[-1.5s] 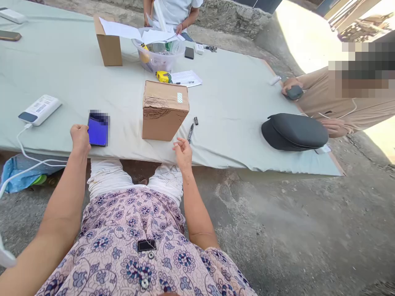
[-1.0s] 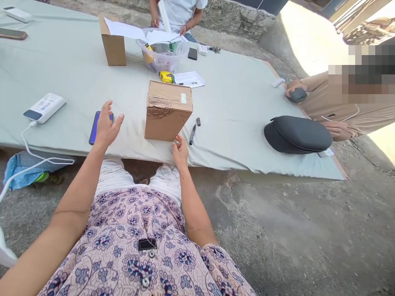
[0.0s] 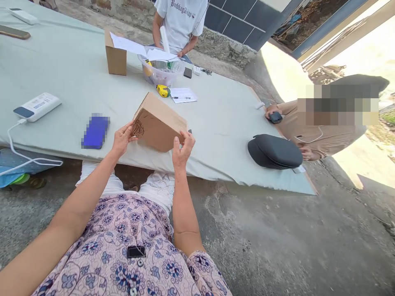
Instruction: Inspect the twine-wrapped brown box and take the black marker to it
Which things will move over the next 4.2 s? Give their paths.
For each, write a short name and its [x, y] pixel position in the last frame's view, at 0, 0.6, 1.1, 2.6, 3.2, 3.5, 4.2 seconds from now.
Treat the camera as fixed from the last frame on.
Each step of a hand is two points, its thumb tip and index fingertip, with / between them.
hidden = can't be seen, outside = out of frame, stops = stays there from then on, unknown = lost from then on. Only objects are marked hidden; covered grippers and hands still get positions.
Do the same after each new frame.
left hand: [134, 126]/[135, 124] [147, 127]/[132, 109] [146, 126]/[138, 113] [143, 132]/[144, 126] [135, 141]/[137, 137] [134, 142]/[135, 143] [139, 141]/[138, 139]
right hand: [177, 139]/[179, 132] [157, 132]/[172, 132] [179, 133]/[173, 133] [169, 135]/[165, 132] [158, 147]/[157, 148] [158, 147]/[157, 148] [161, 146]/[165, 146]

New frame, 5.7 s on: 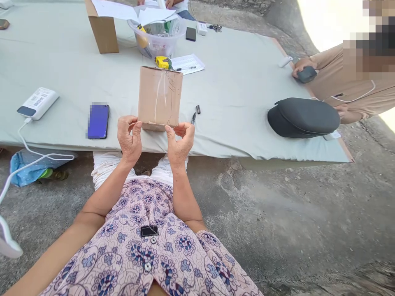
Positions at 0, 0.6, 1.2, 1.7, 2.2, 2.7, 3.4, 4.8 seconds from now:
twine-wrapped brown cardboard box: [160, 99] [156, 109] [140, 104] [148, 109] [154, 119] [152, 122] [147, 116] [156, 102]
left hand: [139, 123]/[137, 120] [138, 121]/[136, 114] [125, 115]/[112, 116] [115, 114]/[111, 120] unknown
right hand: [168, 125]/[177, 126] [176, 125]/[173, 123] [164, 126]/[162, 127] [177, 123]/[175, 123] [181, 124]/[187, 117] [163, 126]/[179, 111] [175, 127]/[183, 112] [162, 129]/[163, 119]

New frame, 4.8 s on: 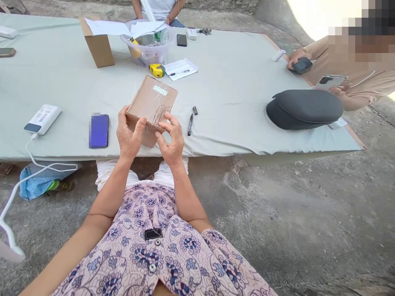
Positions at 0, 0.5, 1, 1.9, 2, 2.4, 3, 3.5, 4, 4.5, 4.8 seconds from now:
twine-wrapped brown cardboard box: [151, 109] [143, 111] [148, 110] [155, 111] stops
left hand: [144, 120]/[132, 106] [142, 126]/[123, 107] [135, 115]/[134, 101] [134, 112]/[135, 114] [134, 112]/[135, 114] [131, 117]/[136, 110] [134, 112]/[139, 115] [135, 112]/[139, 113] [134, 112]/[138, 112] [138, 112]/[140, 109] [138, 112]/[141, 111]
right hand: [159, 133]/[159, 124] [150, 133]/[151, 126] [158, 131]/[154, 126] [172, 117]/[170, 103] [172, 117]/[170, 103] [172, 117]/[169, 103] [172, 117]/[169, 103] [171, 115]/[170, 102] [145, 111]/[143, 110] [146, 107]/[146, 109] [145, 108]/[146, 110]

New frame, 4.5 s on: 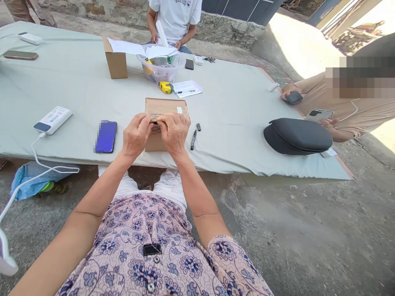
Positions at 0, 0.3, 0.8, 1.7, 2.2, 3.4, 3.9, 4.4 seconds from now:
black marker: [194, 140] [194, 140] [194, 140] [194, 140] hidden [197, 144] [219, 147] [181, 151]
left hand: [150, 123]/[152, 120] [149, 122]/[152, 122] [147, 122]/[149, 121] [149, 127]/[151, 126] [147, 129]/[149, 127] [158, 130]/[157, 109] [163, 136]/[152, 105] [165, 144]/[149, 108]
right hand: [158, 119]/[156, 121] [157, 119]/[156, 122] [151, 120]/[152, 125] [149, 122]/[150, 127] [166, 132]/[160, 127] [200, 147]/[195, 143] [216, 146]/[217, 142] [171, 143]/[169, 144]

